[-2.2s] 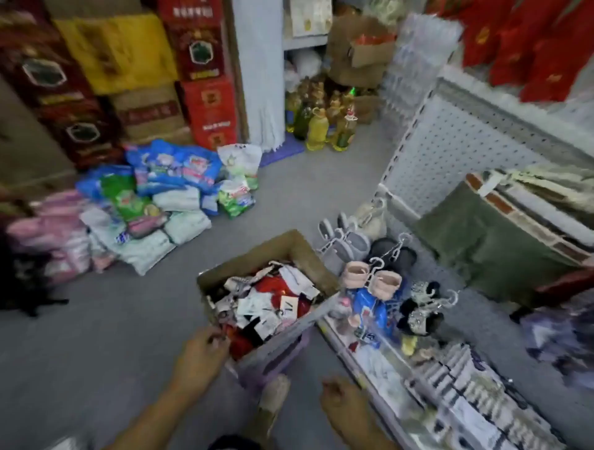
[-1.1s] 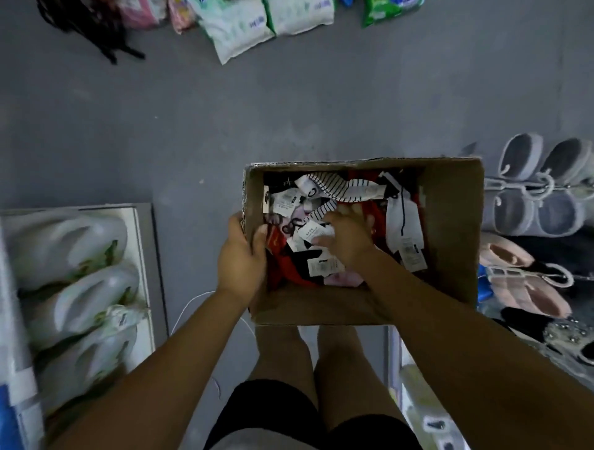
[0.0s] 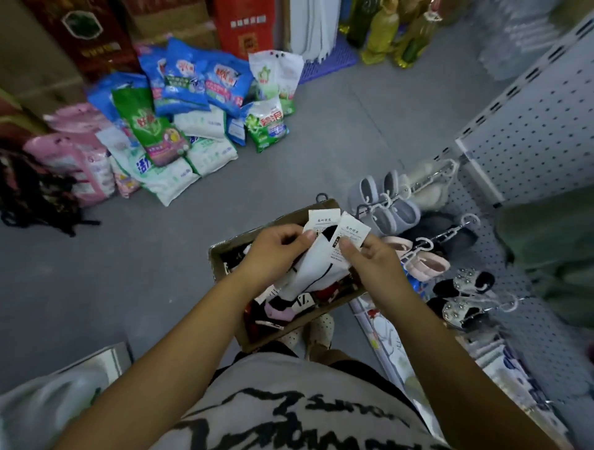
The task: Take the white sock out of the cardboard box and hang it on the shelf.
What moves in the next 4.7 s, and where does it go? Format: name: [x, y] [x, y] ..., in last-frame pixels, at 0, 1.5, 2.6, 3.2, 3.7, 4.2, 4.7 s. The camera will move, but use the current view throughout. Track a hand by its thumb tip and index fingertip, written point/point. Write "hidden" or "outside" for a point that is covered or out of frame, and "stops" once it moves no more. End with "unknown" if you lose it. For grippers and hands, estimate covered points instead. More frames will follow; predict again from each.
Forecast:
white sock with red and black stripes: [314, 239] [497, 280] outside outside outside outside outside
white sock with black line and heel: [325, 260] [578, 350] outside outside outside outside outside
left hand: [313, 229]/[317, 242] [555, 262]/[559, 279] unknown
right hand: [341, 240]/[336, 232] outside unknown

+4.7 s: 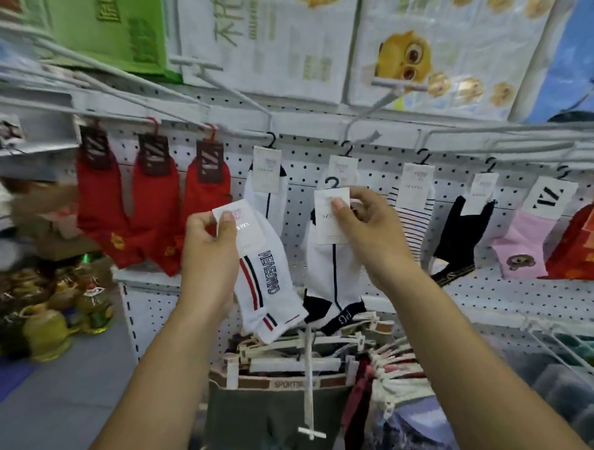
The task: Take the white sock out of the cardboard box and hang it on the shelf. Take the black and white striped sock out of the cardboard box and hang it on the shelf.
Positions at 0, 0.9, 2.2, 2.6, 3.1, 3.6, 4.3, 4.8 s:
white sock with red and black stripes: [260, 274] [238, 271] [346, 227] [339, 220] [337, 228] [337, 228] hidden hidden
white sock with black line and heel: [332, 264] [280, 218] [277, 222] [278, 219] [265, 214] [265, 214] hidden hidden
left hand: [225, 208]/[227, 213] [203, 198]/[209, 205] [291, 151]/[274, 130] [286, 162]/[273, 130] [291, 233]/[281, 198] outside unknown
right hand: [336, 199]/[333, 193] [275, 158]/[278, 148] [361, 173]/[367, 151] [354, 177]/[358, 152] [368, 236]/[376, 203] outside unknown

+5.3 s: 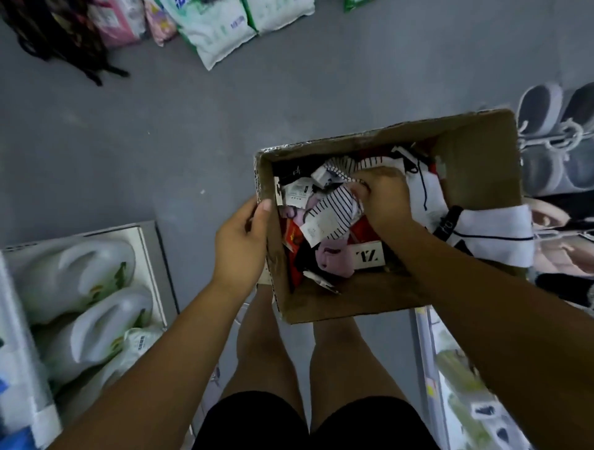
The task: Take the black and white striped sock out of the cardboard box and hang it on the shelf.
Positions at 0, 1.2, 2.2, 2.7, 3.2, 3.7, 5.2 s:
white sock with black line and heel: [487, 235] [494, 235] outside outside outside outside hidden
black and white striped sock: [351, 169] [390, 261] [549, 275] outside outside outside hidden
left hand: [265, 203]/[274, 199] [396, 265]/[393, 247] [574, 303]/[565, 279] unknown
right hand: [356, 184]/[357, 190] [561, 265]/[540, 283] outside unknown

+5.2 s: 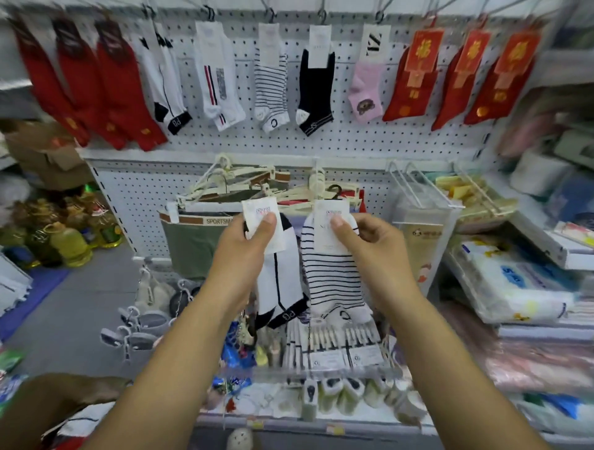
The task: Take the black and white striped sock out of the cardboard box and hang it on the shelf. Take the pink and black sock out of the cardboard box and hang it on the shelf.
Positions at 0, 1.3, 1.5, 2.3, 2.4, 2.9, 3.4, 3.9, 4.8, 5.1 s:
white sock with black line and heel: [277, 269] [236, 130] [234, 132] [216, 132] [209, 133] [186, 98] [182, 99] [179, 105] [179, 105] hidden
black and white striped sock: [332, 267] [283, 86] [282, 86] [280, 88] [280, 88] [280, 88] [280, 88] [280, 88] [280, 88] hidden
left hand: [272, 212]/[276, 210] [203, 55]/[212, 55] [200, 54]/[210, 57] [173, 52]/[192, 59] [163, 53]/[184, 60] [103, 9]/outside [101, 6]/outside [92, 43]/[95, 32] [133, 351]/[123, 328] outside
right hand: [338, 220]/[333, 221] [270, 29]/[272, 9] [266, 29]/[269, 11] [197, 58]/[197, 52] [182, 68]/[183, 55] [156, 36]/[151, 6] [153, 43]/[153, 20] [154, 62]/[161, 30] [191, 320]/[196, 284] outside/[164, 411]

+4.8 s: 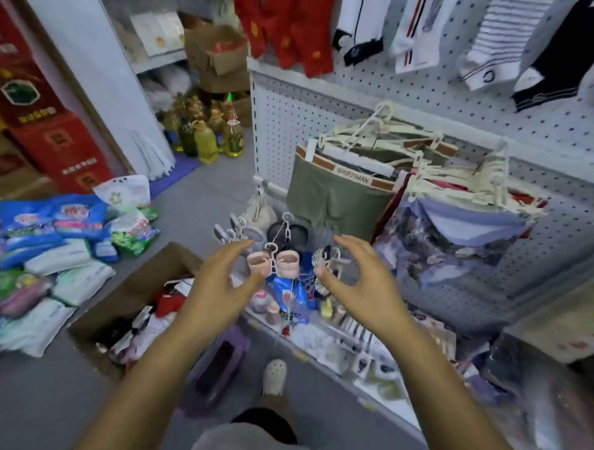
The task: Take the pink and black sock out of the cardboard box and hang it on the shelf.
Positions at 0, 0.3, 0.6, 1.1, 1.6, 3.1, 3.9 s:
pink sock with bear: hidden hidden [173, 347] [173, 347] [167, 338] [156, 301] [180, 275]
black sock with white heel: hidden hidden hidden [104, 323] [104, 323] [106, 320] [137, 306]
left hand: [263, 271]/[260, 246] [199, 374]/[186, 349] [122, 362]/[113, 351] [93, 322]/[81, 312] [103, 324]/[87, 314] [94, 305]/[100, 306] [130, 264]/[149, 271]
right hand: [320, 269]/[332, 235] [254, 363]/[265, 327] [192, 363]/[203, 337] [145, 326]/[155, 315] [162, 334]/[163, 333] [154, 292]/[151, 297] [184, 231]/[177, 238]

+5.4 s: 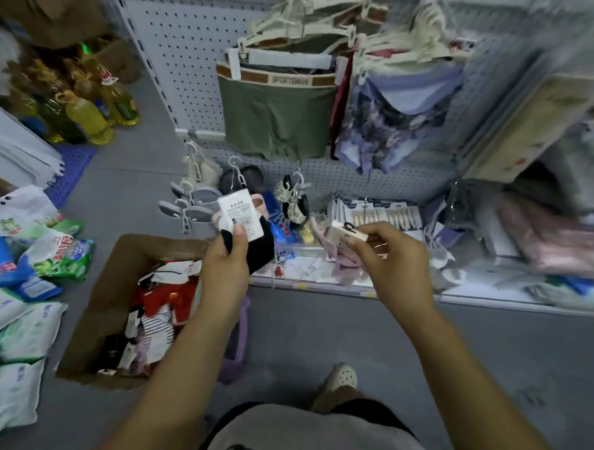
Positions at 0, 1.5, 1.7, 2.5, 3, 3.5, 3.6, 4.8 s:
pink sock with bear: [342, 251] outside outside outside outside stops
black sock with white heel: [251, 237] outside outside outside outside outside outside outside
left hand: [240, 222]/[249, 220] outside outside outside outside outside outside outside
right hand: [350, 239]/[354, 234] outside outside outside outside outside outside outside

